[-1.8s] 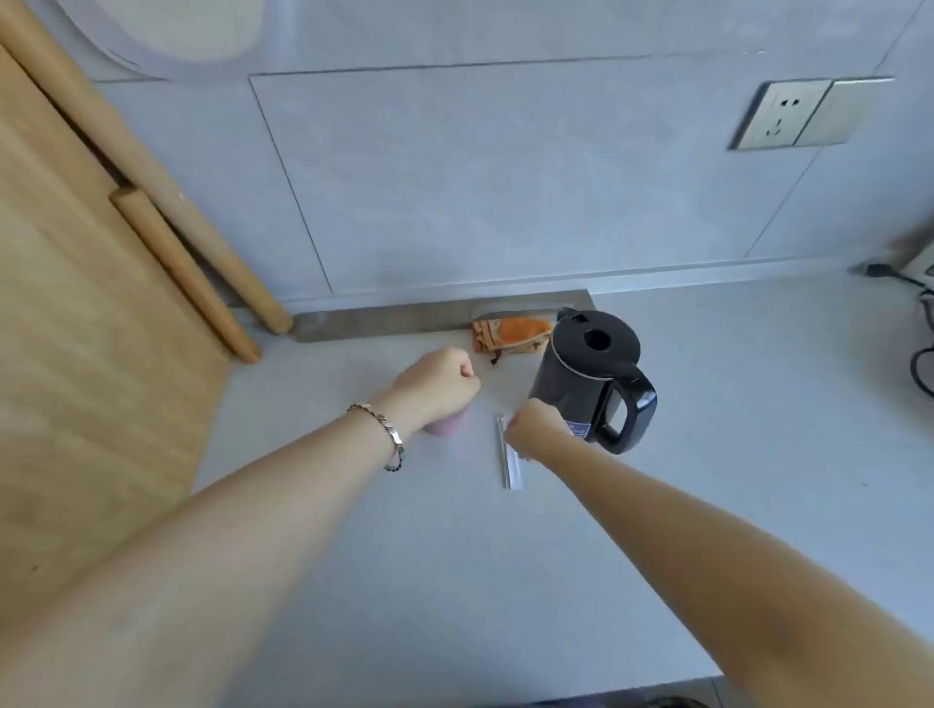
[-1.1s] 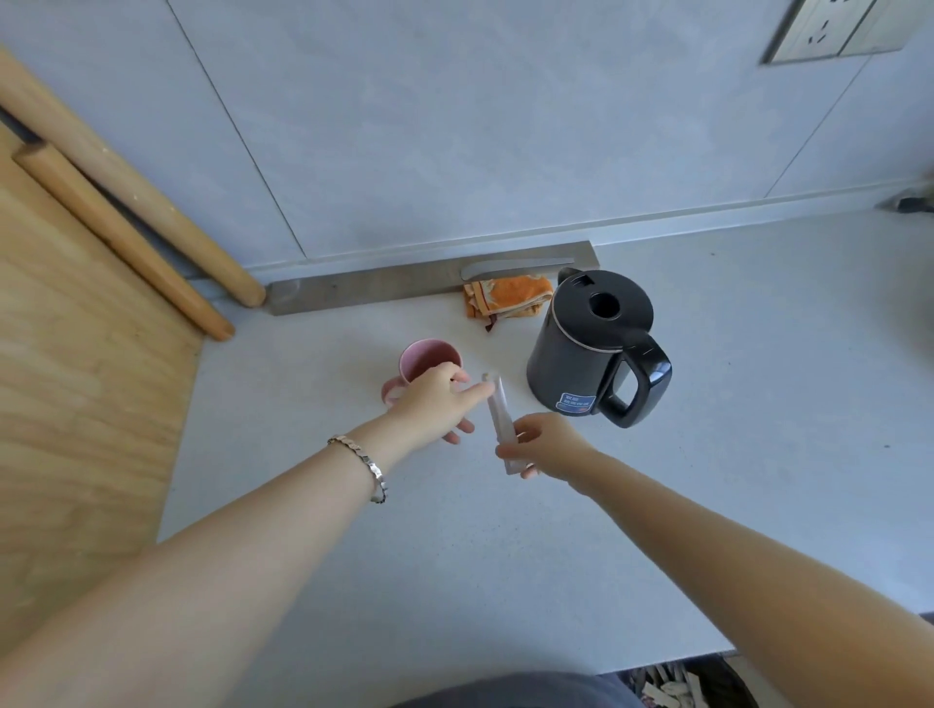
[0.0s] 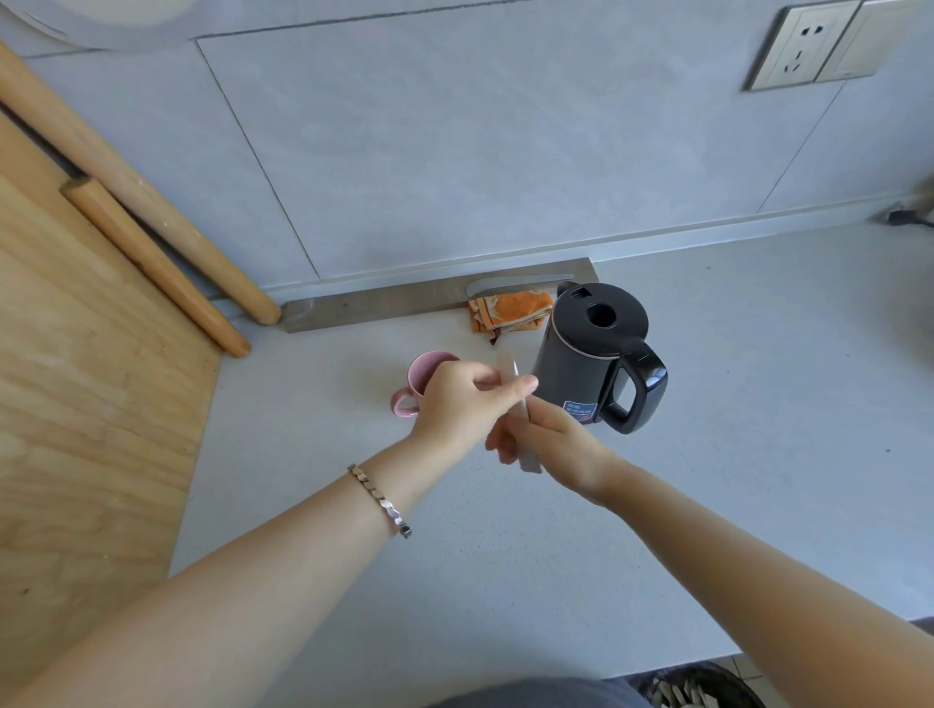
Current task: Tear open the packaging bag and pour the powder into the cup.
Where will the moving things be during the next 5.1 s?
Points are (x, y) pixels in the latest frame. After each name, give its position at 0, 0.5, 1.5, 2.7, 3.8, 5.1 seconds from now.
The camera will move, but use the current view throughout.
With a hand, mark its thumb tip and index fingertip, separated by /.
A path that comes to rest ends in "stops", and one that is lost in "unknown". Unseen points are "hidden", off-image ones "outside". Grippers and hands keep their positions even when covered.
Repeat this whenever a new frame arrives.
white powder stick packet: (522, 415) (478, 428) (503, 368) hidden (497, 375) (493, 356)
left hand: (535, 374)/(519, 403) (535, 378)/(529, 405) (520, 364)/(507, 399) (523, 364)/(517, 386) (466, 354)/(468, 358) (508, 360)/(495, 378)
right hand: (505, 414)/(494, 444) (500, 361)/(499, 374) (522, 372)/(547, 308) (517, 355)/(511, 367) (527, 351)/(520, 344) (516, 376)/(534, 300)

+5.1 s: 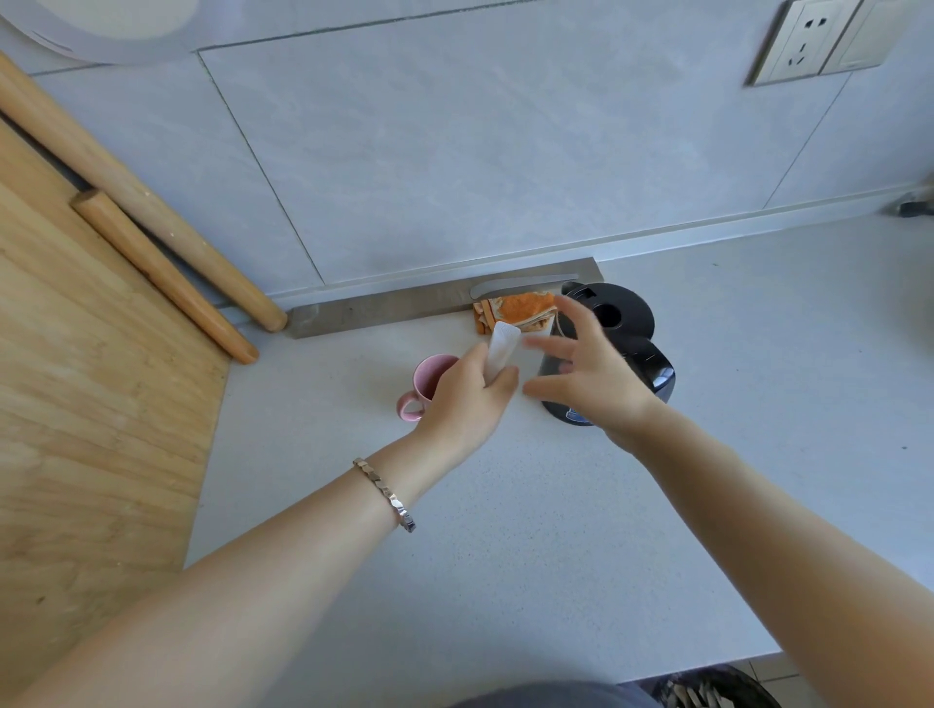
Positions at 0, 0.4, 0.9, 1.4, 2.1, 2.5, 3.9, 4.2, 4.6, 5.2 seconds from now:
white powder stick packet: (498, 359) (513, 376) hidden hidden hidden (483, 399) (459, 380) (460, 381) (456, 366) (460, 372)
left hand: (513, 362)/(500, 381) (528, 382)/(523, 403) (515, 362)/(521, 377) (488, 357)/(500, 379) (529, 360)/(532, 376) (467, 355)/(466, 388) (438, 380)/(451, 363) (446, 379)/(463, 368) (453, 372)/(460, 372) (471, 377)/(464, 374)
right hand: (521, 378)/(538, 302) (519, 366)/(512, 364) (511, 351)/(512, 368) (500, 351)/(495, 363) (542, 383)/(534, 392) (521, 419)/(524, 402) (470, 357)/(473, 372) (466, 360)/(470, 374) (455, 359)/(460, 362) (460, 355)/(463, 363)

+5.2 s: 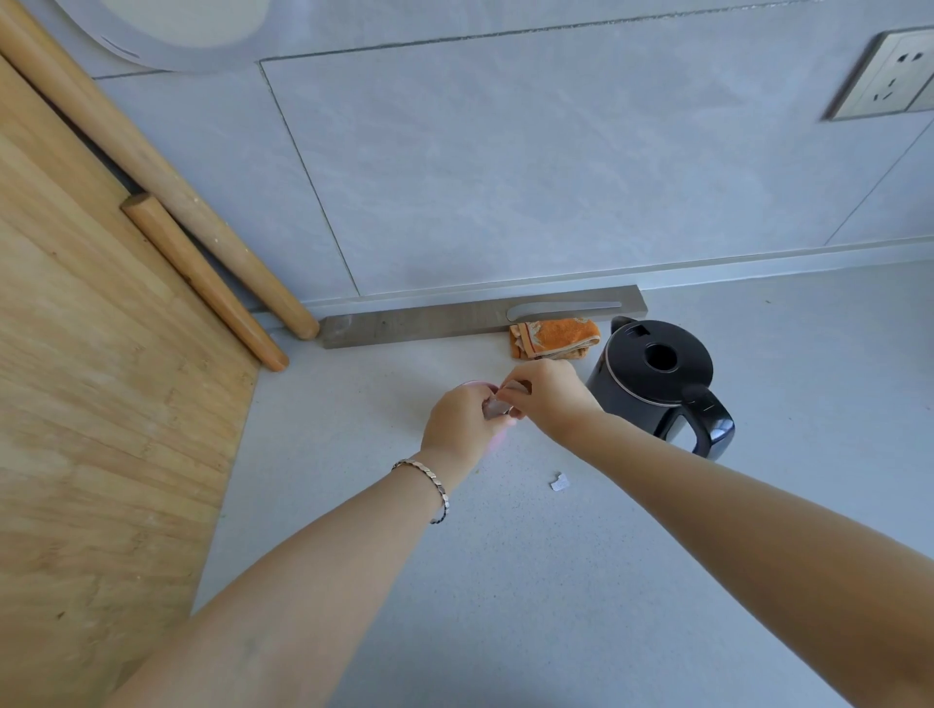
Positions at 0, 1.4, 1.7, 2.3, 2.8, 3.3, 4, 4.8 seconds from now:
left hand: (510, 410)/(503, 405) (495, 418)/(495, 388) (507, 417)/(510, 408) (496, 405)/(485, 417) (496, 404)/(491, 400) (497, 403)/(488, 408) (471, 400)/(482, 382) (430, 405)/(447, 389)
right hand: (502, 388)/(504, 396) (514, 394)/(510, 404) (511, 396)/(507, 404) (495, 373)/(487, 377) (506, 371)/(498, 373) (506, 374)/(499, 379) (520, 387)/(514, 395) (529, 390)/(524, 398)

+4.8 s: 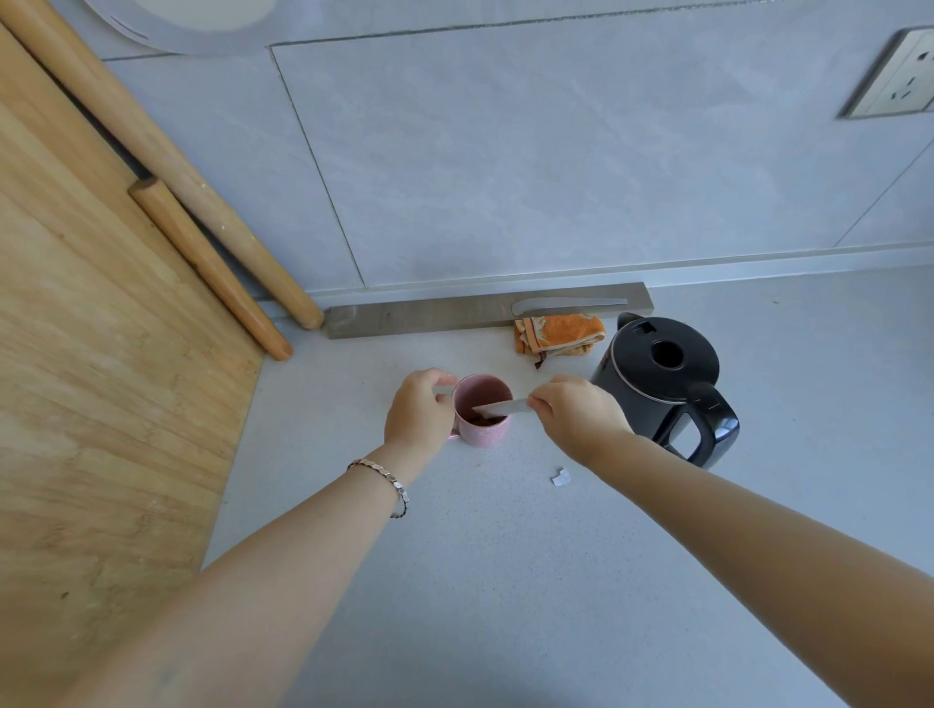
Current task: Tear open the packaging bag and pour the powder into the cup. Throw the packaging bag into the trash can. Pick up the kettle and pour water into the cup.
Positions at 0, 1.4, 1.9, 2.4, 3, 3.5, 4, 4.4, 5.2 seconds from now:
white powder stick packet: (504, 407) (502, 466) (603, 510) outside hidden hidden hidden hidden hidden
black electric kettle: (652, 381) (652, 381) (652, 381) (652, 381) (652, 381) (652, 381) (652, 381) (652, 393) (606, 409)
left hand: (434, 397)/(452, 381) (504, 433)/(483, 451) (595, 472)/(596, 483) (802, 647)/(807, 659) (802, 675)/(825, 699) (699, 563)/(722, 581) (547, 475)/(563, 484) (478, 447)/(473, 416) (493, 418)/(468, 384)
right hand: (534, 384)/(529, 393) (568, 483)/(565, 474) (600, 504)/(608, 521) outside outside (880, 620)/(869, 620) (693, 444)/(713, 448) (705, 429)/(735, 433) (612, 375)/(625, 367)

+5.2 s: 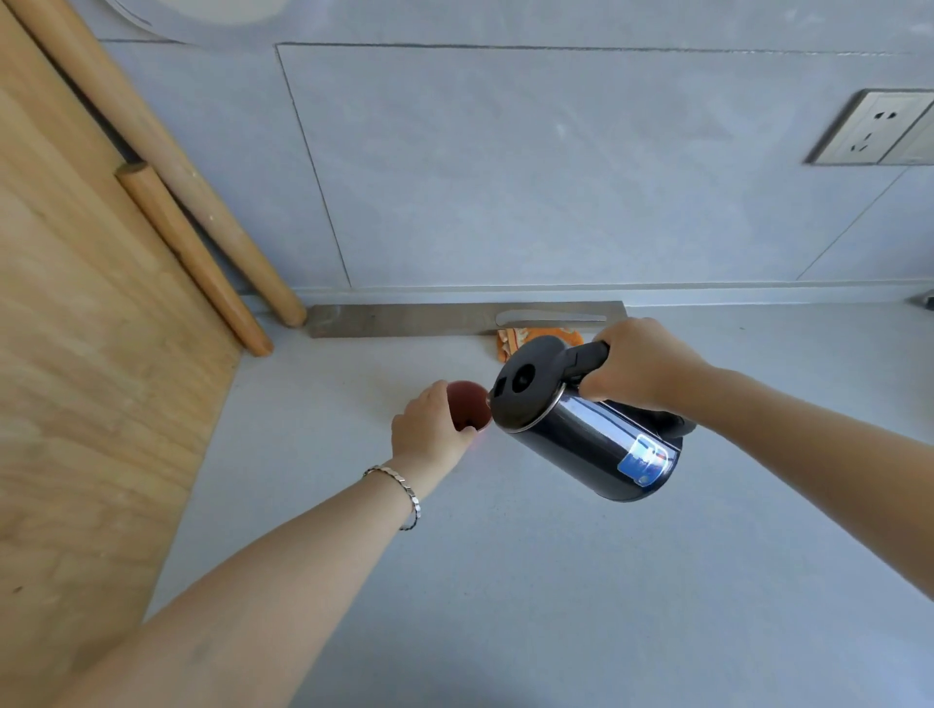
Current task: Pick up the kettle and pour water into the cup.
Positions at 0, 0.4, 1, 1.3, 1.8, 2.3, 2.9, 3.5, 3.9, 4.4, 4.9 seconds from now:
black electric kettle: (584, 420) (590, 409) (599, 411) (602, 410) (604, 410) (610, 407) (605, 405) (605, 400) (605, 398) (602, 396) (575, 420)
left hand: (474, 424)/(451, 389) (468, 425)/(447, 391) (408, 431)/(420, 434) (409, 417)/(418, 422) stops
right hand: (592, 388)/(604, 381) (579, 374)/(594, 364) (586, 375)/(596, 365) (584, 375)/(593, 366) (581, 375)/(589, 366) (582, 367)/(591, 361) (574, 360)/(584, 357) (563, 354)/(572, 350) (563, 351)/(571, 347) (560, 347)/(567, 342) (582, 388)/(591, 381)

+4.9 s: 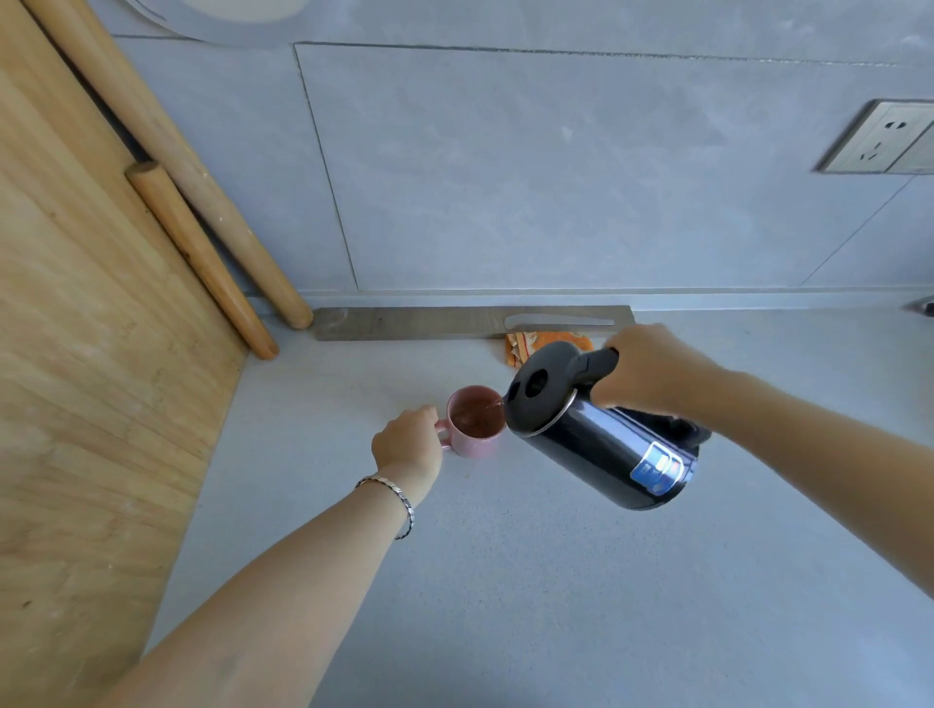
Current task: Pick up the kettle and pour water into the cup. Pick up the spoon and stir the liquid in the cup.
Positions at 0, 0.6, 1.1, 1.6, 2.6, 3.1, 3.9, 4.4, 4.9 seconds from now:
clear plastic spoon: (559, 320) (559, 320) (559, 320) (554, 316) (527, 353) (499, 407) (479, 405) (489, 406) (484, 400)
left hand: (423, 424)/(431, 429) (430, 412)/(434, 401) (461, 380)/(469, 380) (453, 335)/(461, 340) (439, 421)/(441, 417) (436, 426)/(450, 436) stops
right hand: (605, 395)/(615, 388) (641, 462)/(654, 463) (619, 408)/(650, 385) (582, 317)/(577, 308) (564, 329)/(558, 347) (507, 392)/(505, 399) (474, 387)/(476, 395) (489, 388)/(486, 393) (484, 386)/(481, 389)

